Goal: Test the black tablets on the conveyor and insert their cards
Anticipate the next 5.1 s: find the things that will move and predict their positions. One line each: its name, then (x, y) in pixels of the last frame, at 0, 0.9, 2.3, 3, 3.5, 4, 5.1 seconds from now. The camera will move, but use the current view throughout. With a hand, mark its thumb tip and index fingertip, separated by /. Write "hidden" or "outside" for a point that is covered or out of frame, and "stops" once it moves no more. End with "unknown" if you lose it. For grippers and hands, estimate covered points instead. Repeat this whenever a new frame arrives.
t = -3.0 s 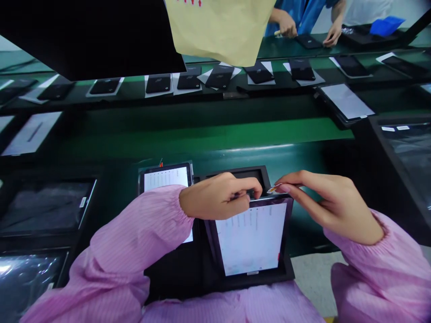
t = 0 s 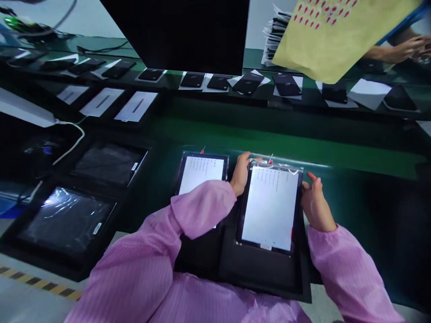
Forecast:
black tablet: (271, 206) (264, 199) stops
small card with tab: (271, 161) hidden (263, 153) (262, 155) (264, 153) (280, 160) (313, 176)
left hand: (249, 154)/(252, 152) (184, 225)/(166, 194) (237, 243)/(229, 197) (249, 228)/(239, 198) (245, 236)/(239, 198) (184, 233)/(163, 194) (180, 227)/(165, 196)
right hand: (314, 179)/(303, 174) (201, 153)/(204, 153) (281, 151)/(282, 153) (261, 154)/(264, 156) (259, 153)/(264, 155) unknown

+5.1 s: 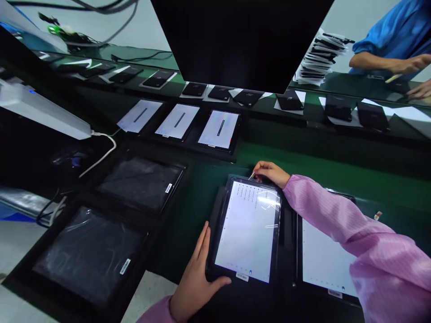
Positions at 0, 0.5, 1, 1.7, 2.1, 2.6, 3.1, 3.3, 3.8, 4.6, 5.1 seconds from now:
black tablet: (327, 253) (327, 253) (333, 234) (340, 136) (358, 144) stops
black tablet: (248, 229) (248, 229) (257, 226) (287, 172) (305, 139) stops
black foam tray: (288, 274) (288, 274) (289, 270) (320, 164) (332, 162) stops
black foam tray: (196, 129) (206, 136) (203, 130) (234, 129) (274, 258) (294, 307) stops
black tablet: (178, 121) (186, 124) (184, 120) (209, 101) (238, 218) (252, 254) (254, 269) (261, 292) (252, 294) (249, 290) (249, 282)
black tablet: (219, 129) (230, 133) (228, 125) (270, 127) (312, 248) (333, 281) stops
small card with tab: (253, 175) hidden hidden hidden (408, 282) (394, 268) (345, 234) (319, 233) (293, 236) (253, 226) (247, 219)
left hand: (224, 270)/(207, 228) (218, 152)/(220, 152) (207, 126)/(214, 128) (226, 155)/(228, 151) (289, 310)/(299, 283) (271, 227)/(270, 228) (253, 216)/(262, 221) (249, 213)/(269, 222) (267, 255)/(272, 257) (241, 223)/(234, 230) (242, 215)/(235, 221)

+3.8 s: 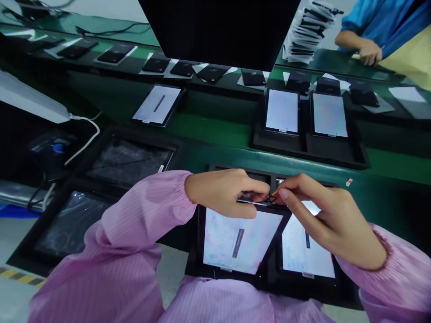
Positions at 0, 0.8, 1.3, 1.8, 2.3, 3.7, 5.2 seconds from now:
black tablet: (238, 240) (228, 242) (233, 235) (315, 181) stops
black tablet: (307, 240) (307, 240) (307, 240) (307, 240) (307, 240) (365, 259) (305, 217)
small card with tab: (349, 182) (349, 182) (349, 182) (349, 182) (345, 182) (399, 222) (305, 170)
small card with tab: (273, 197) (242, 195) (236, 191) (234, 147) stops
left hand: (248, 208)/(253, 208) (227, 186)/(221, 192) (228, 179)/(222, 186) (236, 131)/(234, 133) (301, 191)/(291, 186) (374, 209)/(372, 206) (288, 144)/(295, 157)
right hand: (283, 194)/(279, 199) (238, 195)/(242, 204) (240, 190)/(239, 187) (362, 184)/(365, 185) (342, 181)/(346, 181) (425, 223)/(430, 228) (360, 196)/(347, 185)

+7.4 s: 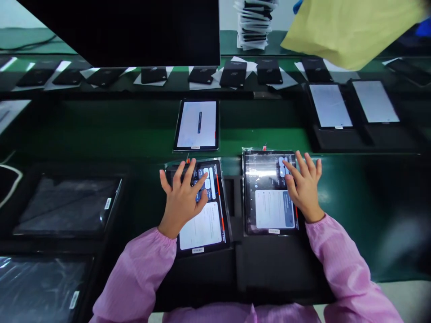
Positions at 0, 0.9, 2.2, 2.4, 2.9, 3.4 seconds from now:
left hand: (204, 188)/(209, 174) (193, 248)/(154, 205) (251, 246)/(238, 204) (255, 235)/(251, 203) (254, 231)/(248, 198) (256, 222)/(246, 187)
right hand: (286, 175)/(282, 160) (196, 160)/(194, 161) unknown

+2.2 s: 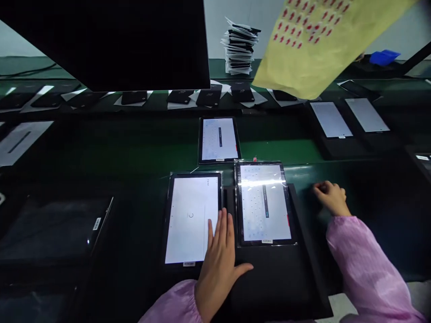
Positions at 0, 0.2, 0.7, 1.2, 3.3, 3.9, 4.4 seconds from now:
black foam tray: (237, 253) (237, 253) (237, 253) (237, 253) (237, 156) (262, 147) (262, 147)
black tablet: (193, 219) (193, 219) (193, 219) (193, 219) (208, 137) (234, 130) (234, 130)
black tablet: (265, 202) (265, 202) (265, 202) (265, 202) (262, 131) (283, 123) (283, 123)
black tablet: (220, 138) (220, 138) (220, 138) (220, 138) (156, 265) (245, 243) (253, 255)
small card with tab: (255, 160) (255, 160) (255, 159) (256, 158) (334, 234) stops
left hand: (247, 260)/(231, 216) (252, 248)/(244, 214) (250, 243)/(241, 209) (251, 234)/(239, 198) (112, 282)/(143, 257) (233, 238)/(215, 214) unknown

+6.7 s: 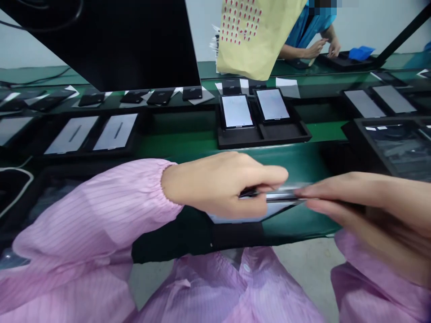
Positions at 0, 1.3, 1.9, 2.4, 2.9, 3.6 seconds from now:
black tablet: (259, 205) (222, 212) (232, 210) (241, 202) (231, 205) (221, 204)
small card with tab: hidden hidden (215, 200) (228, 185) (214, 191) hidden
left hand: (253, 197)/(250, 203) (228, 181)/(210, 194) (230, 174)/(213, 185) (231, 166)/(215, 176) (227, 165)/(211, 182) (229, 177)/(209, 181)

